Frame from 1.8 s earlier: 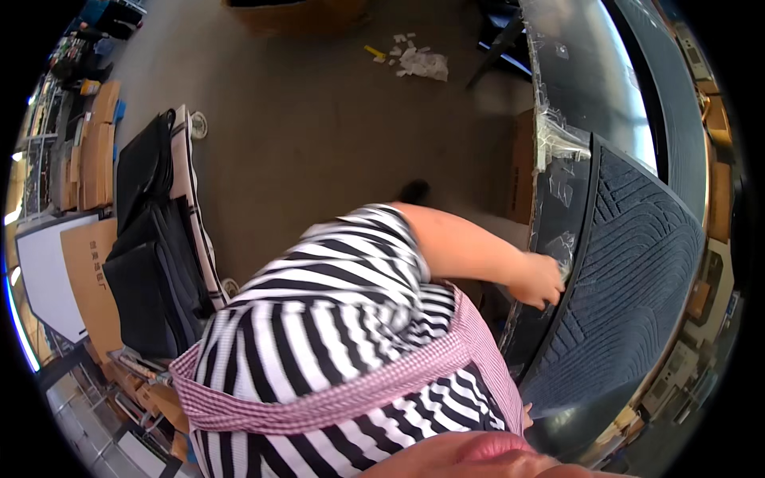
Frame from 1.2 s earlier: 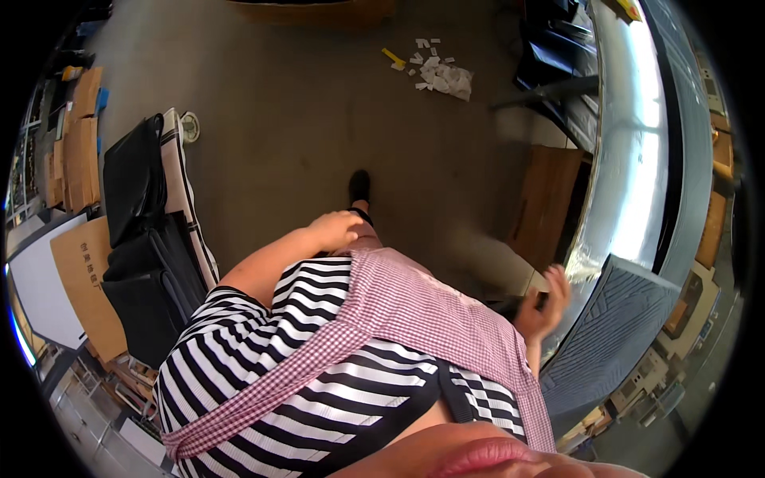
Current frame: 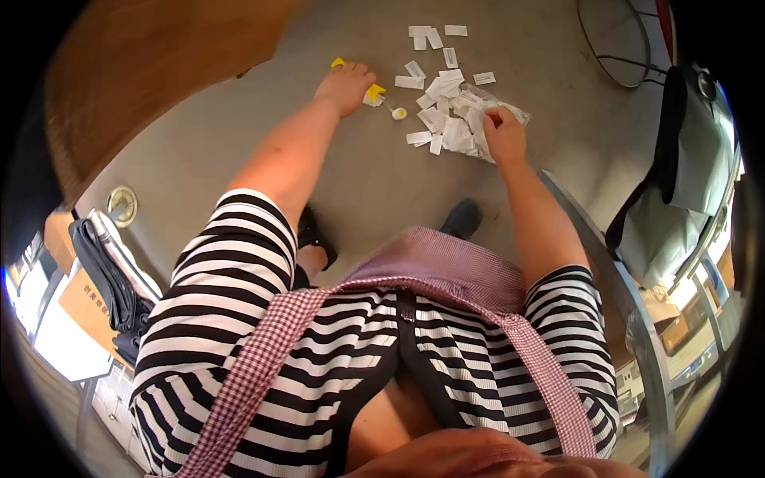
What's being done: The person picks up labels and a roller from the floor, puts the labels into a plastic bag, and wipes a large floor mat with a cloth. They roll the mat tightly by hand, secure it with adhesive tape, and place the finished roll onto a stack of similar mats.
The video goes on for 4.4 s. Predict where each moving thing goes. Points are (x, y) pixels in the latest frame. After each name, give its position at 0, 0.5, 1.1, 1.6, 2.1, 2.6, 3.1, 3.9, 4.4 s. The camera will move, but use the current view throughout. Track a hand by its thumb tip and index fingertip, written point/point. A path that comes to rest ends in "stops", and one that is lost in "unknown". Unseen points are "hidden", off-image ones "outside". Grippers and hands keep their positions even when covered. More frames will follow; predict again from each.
small yellow-handled roller: (368, 87) (359, 97) (329, 90) stops
clear plastic bag of labels: (490, 124) (485, 129) (477, 140) (500, 142) (511, 142) (503, 136) stops
left hand: (355, 92)/(366, 86) (351, 105)/(349, 93) (406, 140)/(404, 118) (479, 148)/(475, 127) (498, 147)/(486, 123) (377, 107)/(385, 95) (361, 107)/(362, 97) (420, 140)/(432, 140) (415, 139)/(420, 137)
right hand: (485, 120)/(487, 115) (471, 100)/(484, 89) (503, 123)/(501, 119) (524, 141)/(524, 132) (541, 155)/(541, 138) (540, 153)/(538, 137) (536, 153)/(533, 136) (532, 154)/(524, 133) (531, 154)/(523, 131)

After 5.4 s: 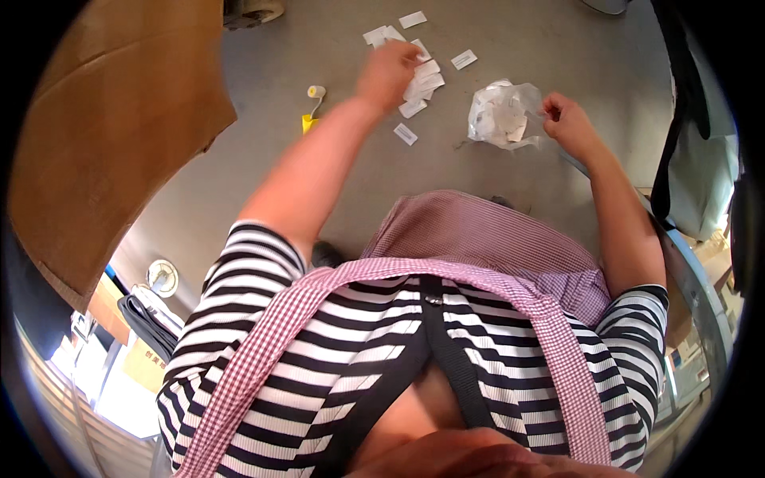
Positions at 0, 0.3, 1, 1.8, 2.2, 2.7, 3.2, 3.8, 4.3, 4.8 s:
clear plastic bag of labels: (504, 115) (505, 114) (504, 116) (500, 114) (500, 114) (501, 113) (506, 132) (514, 123) (502, 117) (502, 119)
bunch of white labels: (423, 81) (423, 81) (423, 81) (425, 78) (429, 79) (431, 91) (532, 90) (509, 121) hidden hidden
left hand: (422, 64)/(422, 53) (381, 45)/(363, 33) (388, 39)/(369, 33) (421, 99)/(410, 69) (427, 90)/(417, 52) (429, 89)/(430, 83) (529, 89)/(520, 75) (493, 105)/(502, 99) (404, 29)/(394, 23) (457, 60)/(453, 58)
right hand: (548, 121)/(547, 113) (543, 123)/(539, 118) (535, 127)/(530, 121) (529, 124)/(523, 118) (529, 128)/(522, 121) (530, 128)/(523, 120) (528, 124)/(521, 117) (540, 124)/(536, 118) (533, 134)/(532, 131) (533, 134)/(532, 130)

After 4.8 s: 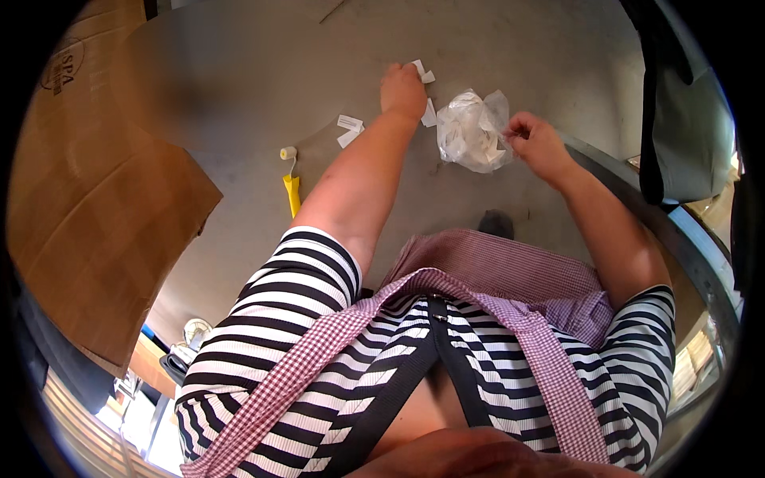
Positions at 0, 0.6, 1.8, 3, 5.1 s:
left hand: (418, 82)/(415, 80) (419, 81)/(410, 78) (429, 107)/(442, 104) (362, 125)/(360, 117) (393, 173)/(395, 159)
right hand: (509, 139)/(507, 135) (510, 139)/(506, 135) (520, 129)/(517, 124) (510, 129)/(507, 124) (500, 122)/(497, 121)

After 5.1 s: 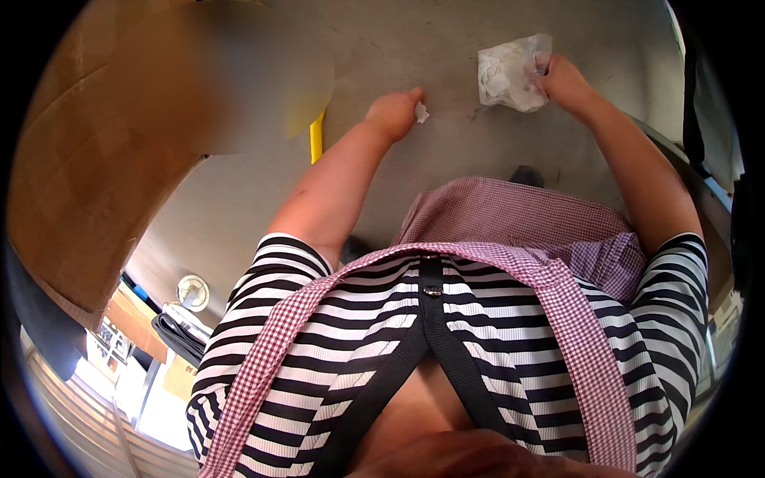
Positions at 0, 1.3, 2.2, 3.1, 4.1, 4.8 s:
small yellow-handled roller: (317, 129) (317, 129) (317, 129) (356, 200) hidden hidden
clear plastic bag of labels: (514, 74) (507, 78) (463, 67) (406, 150) hidden hidden
left hand: (414, 117)/(418, 104) (458, 91)/(469, 77) (438, 91)/(433, 82) (365, 219)/(351, 213) unknown
right hand: (529, 76)/(525, 75) (550, 76)/(552, 73) (502, 93)/(492, 63) (455, 188)/(470, 168) unknown

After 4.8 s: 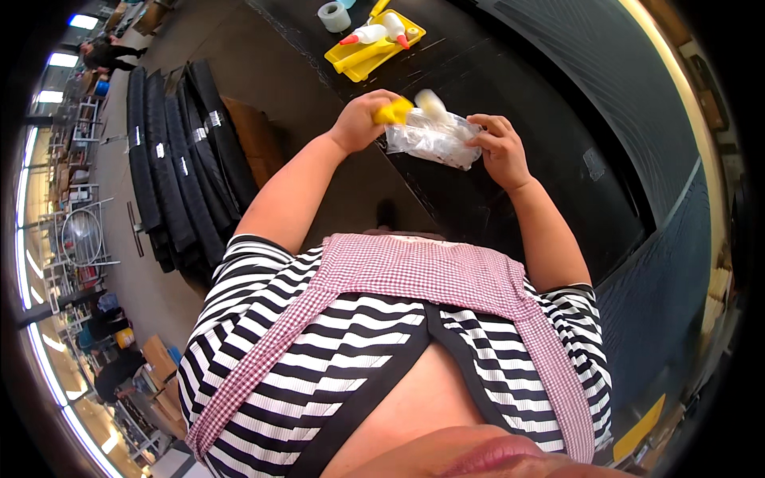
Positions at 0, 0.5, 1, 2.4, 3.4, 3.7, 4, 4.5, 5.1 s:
small yellow-handled roller: (398, 111) (401, 132) (358, 85) (406, 56) (415, 67) (415, 67) (415, 67) (415, 67) hidden
clear plastic bag of labels: (434, 139) (433, 130) (417, 83) (429, 69) stops
white wiping cloth: hidden hidden hidden hidden (628, 423) (628, 423) (628, 423) (628, 423) (635, 409)
dark blue patterned floor mat: (660, 311) (660, 311) (660, 311) (660, 311) (660, 311) (660, 311) (648, 317) (658, 314) (650, 338)
left hand: (393, 122)/(396, 117) (394, 120)/(394, 118) (358, 108)/(363, 103) (399, 82)/(392, 56) (560, 319)/(559, 317) (590, 349)/(587, 344) (596, 374)/(601, 372) (602, 368)/(605, 366) (591, 384)/(596, 382)
right hand: (487, 140)/(473, 141) (437, 170)/(434, 142) (436, 95)/(435, 91) (448, 151)/(472, 134) (534, 384)/(541, 378) (527, 413)/(531, 409) (546, 428)/(549, 425) (581, 436)/(583, 434) (628, 404)/(631, 403)

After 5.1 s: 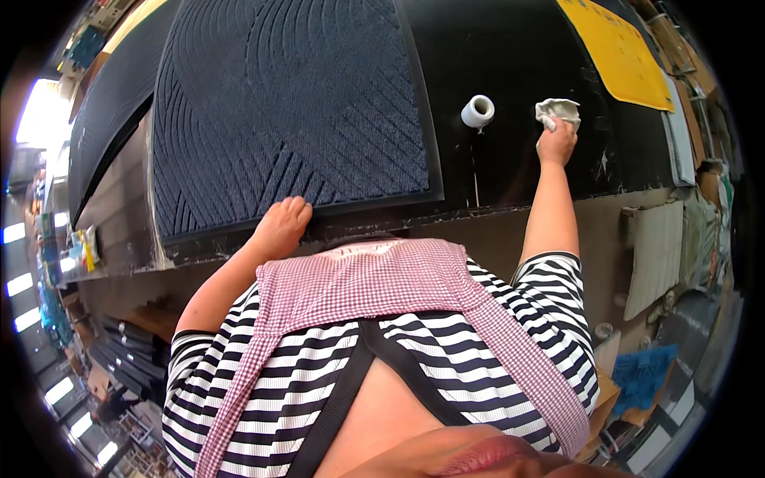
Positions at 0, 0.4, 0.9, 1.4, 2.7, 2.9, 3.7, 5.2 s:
white wiping cloth: (557, 114) (446, 147) (394, 21) outside (303, 192) (353, 183) (208, 216) (159, 73)
left hand: (302, 223)/(305, 213) (302, 222)/(306, 210) (355, 208)/(357, 176) (355, 212)/(356, 179) (214, 213)/(211, 197) (216, 214)/(211, 197) (182, 271)/(179, 266) (197, 236)/(183, 226)
right hand: (549, 123)/(552, 118) (441, 182)/(439, 159) (399, 21)/(401, 19) outside (285, 216)/(281, 213) (365, 188)/(360, 188) (211, 232)/(210, 230) (170, 61)/(169, 67)

